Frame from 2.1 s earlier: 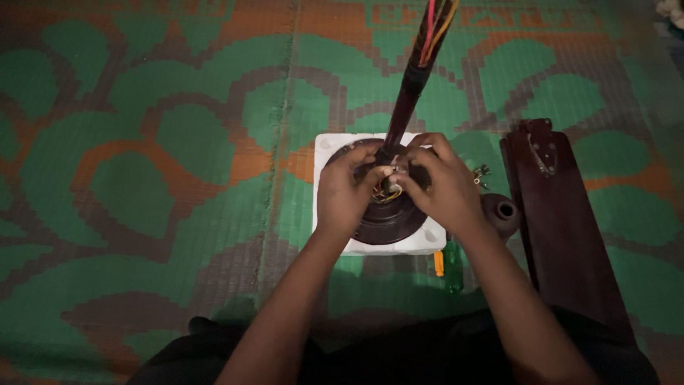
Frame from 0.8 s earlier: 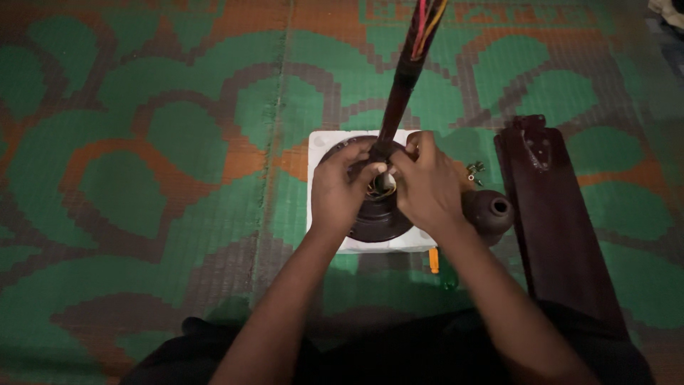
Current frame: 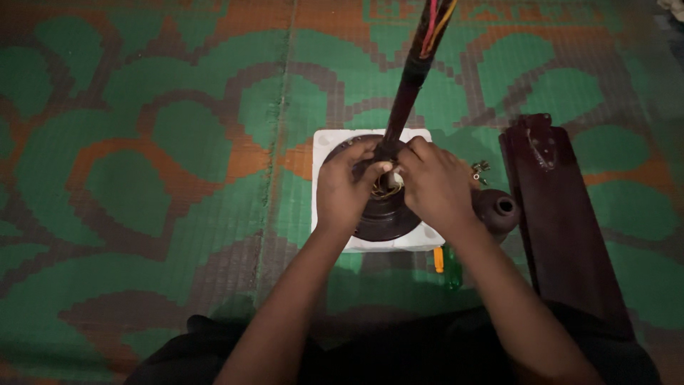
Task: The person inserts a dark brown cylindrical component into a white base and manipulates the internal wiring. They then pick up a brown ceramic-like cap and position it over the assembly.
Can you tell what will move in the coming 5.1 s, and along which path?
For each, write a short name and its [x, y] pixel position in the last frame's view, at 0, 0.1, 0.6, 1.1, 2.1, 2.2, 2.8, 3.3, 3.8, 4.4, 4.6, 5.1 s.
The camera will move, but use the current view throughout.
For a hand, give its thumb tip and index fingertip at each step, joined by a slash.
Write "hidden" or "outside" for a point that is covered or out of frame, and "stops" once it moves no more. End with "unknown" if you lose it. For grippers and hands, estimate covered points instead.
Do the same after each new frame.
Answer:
right hand: [404, 171]/[399, 156] [405, 170]/[398, 155] [402, 166]/[399, 158] [401, 168]/[401, 158] [406, 166]/[401, 162] [409, 166]/[399, 159] [406, 168]/[402, 159] [404, 167]/[409, 161] [395, 173]/[400, 158] [393, 169]/[397, 155] [393, 195]/[401, 132] [391, 181]/[397, 143]

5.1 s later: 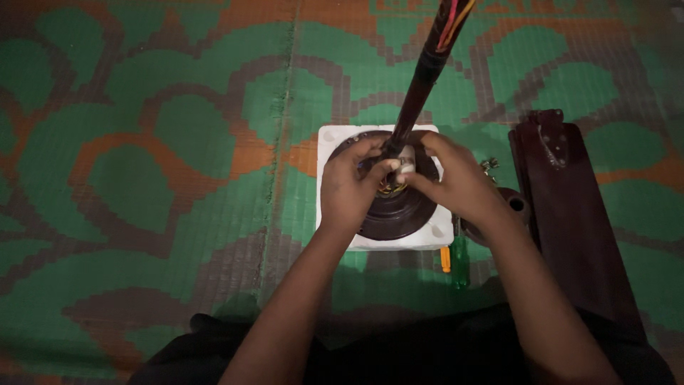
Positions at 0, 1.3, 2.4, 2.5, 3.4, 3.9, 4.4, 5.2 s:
right hand: [398, 179]/[404, 140] [402, 167]/[402, 150] [412, 170]/[405, 161] [407, 166]/[410, 162] [409, 164]/[410, 162] [412, 173]/[402, 160] [413, 167]/[408, 159] [412, 167]/[406, 156]

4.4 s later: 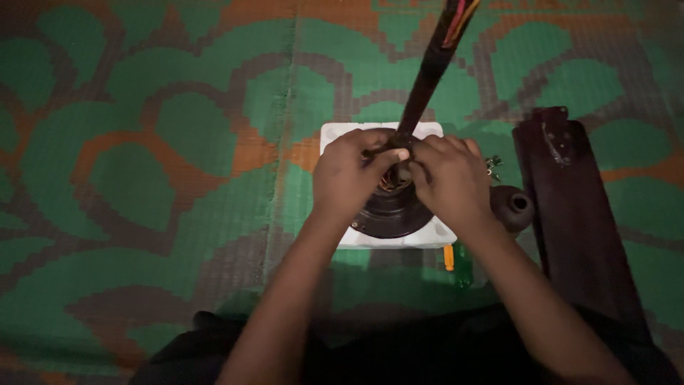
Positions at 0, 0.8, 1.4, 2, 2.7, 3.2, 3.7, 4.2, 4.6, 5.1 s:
right hand: [416, 166]/[411, 157] [415, 165]/[409, 155] [412, 170]/[416, 157] [408, 171]/[416, 152] [413, 164]/[415, 153] [412, 162]/[409, 151] [407, 164]/[409, 156] [446, 133]/[444, 120] [403, 165]/[410, 158] [407, 166]/[412, 153]

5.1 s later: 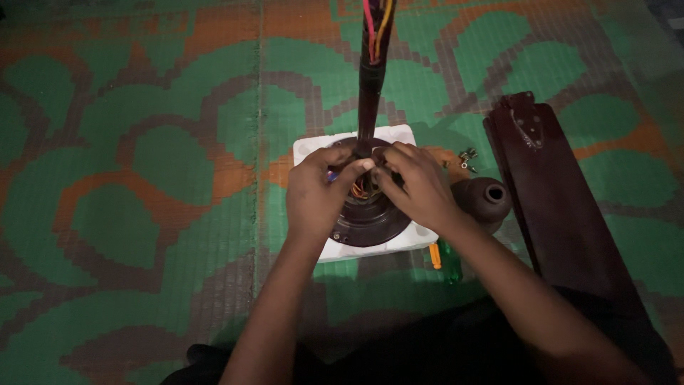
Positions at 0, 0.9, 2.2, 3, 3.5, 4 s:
left hand: [369, 163]/[352, 150] [349, 173]/[344, 165] stops
right hand: [376, 174]/[379, 161] [361, 160]/[352, 141] [374, 170]/[379, 163] [375, 174]/[380, 166] [374, 174]/[383, 166] [374, 171]/[379, 171]

